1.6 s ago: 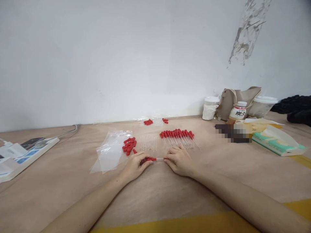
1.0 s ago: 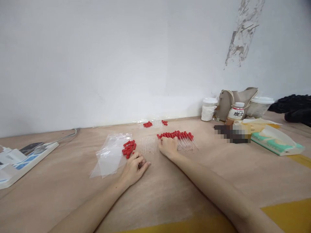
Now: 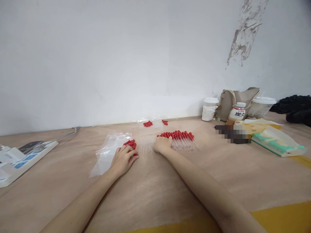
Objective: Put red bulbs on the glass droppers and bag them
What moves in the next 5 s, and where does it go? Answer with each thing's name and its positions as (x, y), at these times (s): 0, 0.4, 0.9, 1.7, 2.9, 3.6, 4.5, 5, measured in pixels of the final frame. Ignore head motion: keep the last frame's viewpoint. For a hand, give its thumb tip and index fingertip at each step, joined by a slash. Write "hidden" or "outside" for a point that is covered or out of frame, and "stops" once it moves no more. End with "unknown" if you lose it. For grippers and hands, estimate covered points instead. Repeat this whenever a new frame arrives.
red rubber bulb: hidden (141, 153) (151, 160) (151, 165) (150, 160) (153, 167) (150, 165) (183, 132)
clear glass dropper tube: hidden (164, 140) (161, 159) (158, 164) (158, 160) (160, 166) (160, 164) (187, 139)
left hand: (137, 156)/(137, 155) (141, 155)/(144, 155) (152, 163)/(154, 158) (153, 165)/(154, 166) (152, 161)/(154, 161) (156, 168)/(157, 170) (153, 168)/(152, 161) (149, 163)/(148, 166)
right hand: (156, 145)/(157, 145) (166, 142)/(166, 144) (168, 159)/(164, 160) (166, 162)/(161, 164) (163, 162)/(160, 163) (166, 164)/(166, 169) (166, 165)/(167, 167) (188, 137)/(188, 142)

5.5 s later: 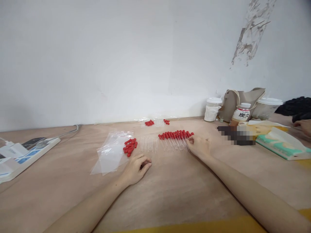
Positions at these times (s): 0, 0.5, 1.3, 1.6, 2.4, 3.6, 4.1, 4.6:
red rubber bulb: hidden hidden (132, 150) (131, 152) (153, 160) (154, 167) (155, 169) (162, 144)
clear glass dropper tube: hidden hidden (161, 141) (171, 146) (163, 158) (162, 165) (162, 168) (172, 148)
left hand: (150, 163)/(151, 164) (138, 153)/(136, 155) (134, 152)/(133, 151) (133, 154)/(133, 153) (154, 162)/(155, 161) (158, 168)/(158, 170) (158, 170)/(159, 171) (151, 164)/(153, 153)
right hand: (188, 139)/(189, 141) (157, 143)/(161, 145) (162, 138)/(165, 144) (175, 148)/(178, 152) (170, 158)/(166, 159) (168, 164)/(165, 166) (165, 166)/(164, 171) (178, 152)/(177, 154)

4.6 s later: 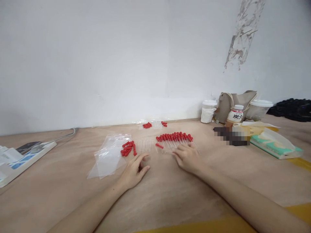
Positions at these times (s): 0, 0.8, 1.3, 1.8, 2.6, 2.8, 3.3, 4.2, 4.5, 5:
red rubber bulb: (159, 146) (190, 138) (190, 138) hidden hidden hidden hidden hidden hidden hidden
clear glass dropper tube: (169, 150) (194, 145) (195, 147) hidden hidden hidden hidden hidden hidden hidden
red rubber bulb: (135, 151) (135, 151) (135, 151) (135, 151) (136, 152) (148, 162) (149, 164) (152, 169) (151, 171) (149, 167)
clear glass dropper tube: hidden hidden hidden hidden (166, 151) (162, 159) (158, 163) (159, 168) stops
left hand: (148, 166)/(150, 155) (149, 166)/(151, 166) (149, 166)/(151, 166) (146, 164)/(148, 163) (135, 155)/(137, 148) (147, 165)/(152, 165) (152, 166)/(154, 166) (154, 169)/(156, 173) (154, 171)/(155, 174) (152, 168)/(154, 167)
right hand: (175, 153)/(175, 156) (190, 142)/(192, 146) (171, 146)/(170, 148) (155, 144)/(156, 145) (171, 155)/(168, 152) (168, 161)/(162, 160) (166, 165)/(162, 165) (165, 166)/(161, 169) (162, 167)/(161, 173) (164, 167)/(164, 169)

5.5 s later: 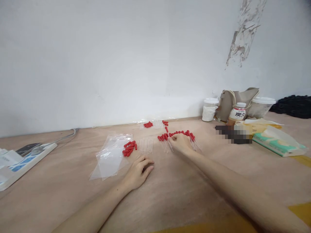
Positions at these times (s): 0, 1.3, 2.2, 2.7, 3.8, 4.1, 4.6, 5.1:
red rubber bulb: hidden hidden hidden hidden (146, 158) (146, 165) (148, 169) (149, 171)
clear glass dropper tube: hidden hidden hidden (173, 146) (165, 152) (158, 164) (158, 168) (158, 170)
pile of red rubber bulbs: (129, 148) (133, 146) (140, 147) (138, 149) stops
left hand: (152, 167)/(156, 165) (135, 142)/(135, 139) (143, 143)/(142, 143) (135, 137)/(136, 139) (149, 159)/(147, 155) (150, 167)/(150, 168) (152, 170)/(153, 171) (153, 172)/(153, 173)
right hand: (170, 138)/(172, 145) (153, 144)/(156, 144) (160, 144)/(161, 146) (176, 149)/(177, 151) (172, 154)/(171, 155) (166, 164)/(165, 166) (165, 167)/(164, 170) (164, 168)/(167, 174)

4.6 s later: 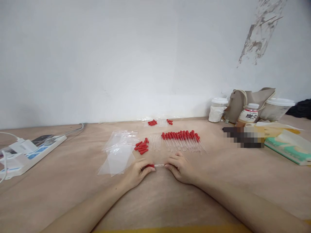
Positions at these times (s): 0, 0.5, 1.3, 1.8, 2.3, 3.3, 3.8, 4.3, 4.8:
red rubber bulb: (151, 166) (152, 168) (153, 163) (169, 132) hidden hidden hidden hidden hidden
clear glass dropper tube: (160, 166) (160, 167) (163, 165) (173, 139) hidden hidden hidden hidden hidden
clear glass dropper tube: hidden hidden hidden hidden hidden hidden (171, 142) (176, 144) (164, 152)
left hand: (154, 167)/(155, 168) (155, 170)/(156, 170) (150, 164)/(153, 158) (145, 160)/(146, 158) (145, 161)/(147, 158) (146, 160)/(148, 160) (146, 138)/(143, 137) unknown
right hand: (167, 165)/(166, 168) (166, 166)/(169, 172) (168, 167)/(170, 169) (174, 138)/(176, 146) (169, 140)/(172, 147) (159, 142)/(161, 142) (173, 144)/(174, 147) (179, 149)/(175, 145) (170, 154)/(169, 155)

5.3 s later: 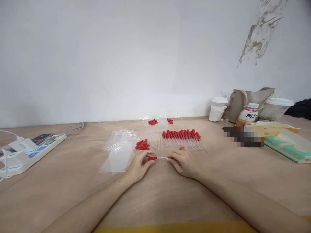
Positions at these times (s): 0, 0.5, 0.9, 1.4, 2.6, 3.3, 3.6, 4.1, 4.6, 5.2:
red rubber bulb: (153, 159) (153, 161) (153, 163) (153, 164) (153, 164) (173, 135) hidden hidden hidden hidden
clear glass dropper tube: (163, 158) (162, 160) (162, 162) (162, 164) (162, 165) (175, 141) hidden hidden hidden hidden
left hand: (154, 161)/(154, 155) (156, 162)/(156, 163) (157, 164)/(158, 166) (158, 165)/(158, 166) (157, 166)/(158, 162) (152, 162)/(153, 153) (152, 163)/(154, 155) (152, 164)/(155, 160) (150, 158)/(146, 161) (144, 142)/(144, 142)
right hand: (170, 159)/(168, 160) (169, 160)/(165, 160) (169, 160)/(166, 162) (170, 162)/(169, 166) (167, 166)/(166, 167) (174, 138)/(174, 142) (171, 139)/(172, 143) (168, 140)/(172, 140) (162, 140)/(163, 142) (175, 146)/(174, 146)

